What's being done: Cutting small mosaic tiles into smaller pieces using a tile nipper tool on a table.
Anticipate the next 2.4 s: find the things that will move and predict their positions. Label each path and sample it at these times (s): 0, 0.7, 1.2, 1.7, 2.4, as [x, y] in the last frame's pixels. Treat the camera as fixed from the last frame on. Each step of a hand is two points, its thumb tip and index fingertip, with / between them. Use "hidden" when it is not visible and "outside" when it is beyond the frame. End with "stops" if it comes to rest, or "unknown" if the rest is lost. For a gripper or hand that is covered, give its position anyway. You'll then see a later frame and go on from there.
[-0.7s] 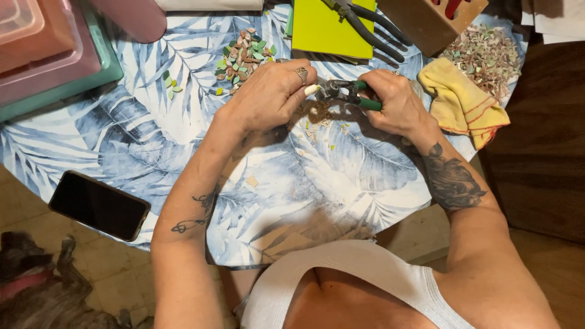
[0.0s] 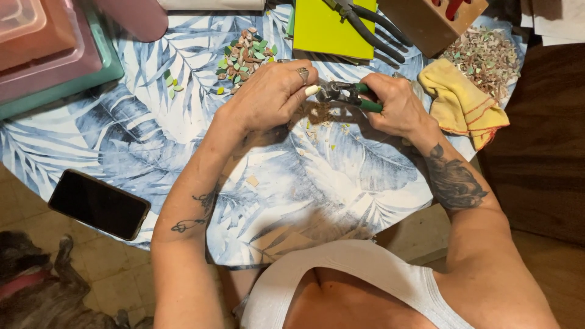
green-handled tile nippers: [350, 94] [359, 77] [356, 77] [347, 87] [347, 88]
left hand: [308, 90]/[301, 91] [306, 75]/[301, 83] [310, 70]/[303, 72] [312, 67]/[316, 65] [311, 67]/[316, 66]
right hand: [367, 96]/[366, 97] [371, 93]/[369, 83] [365, 91]/[366, 81] [365, 100]/[361, 87] [362, 100]/[358, 85]

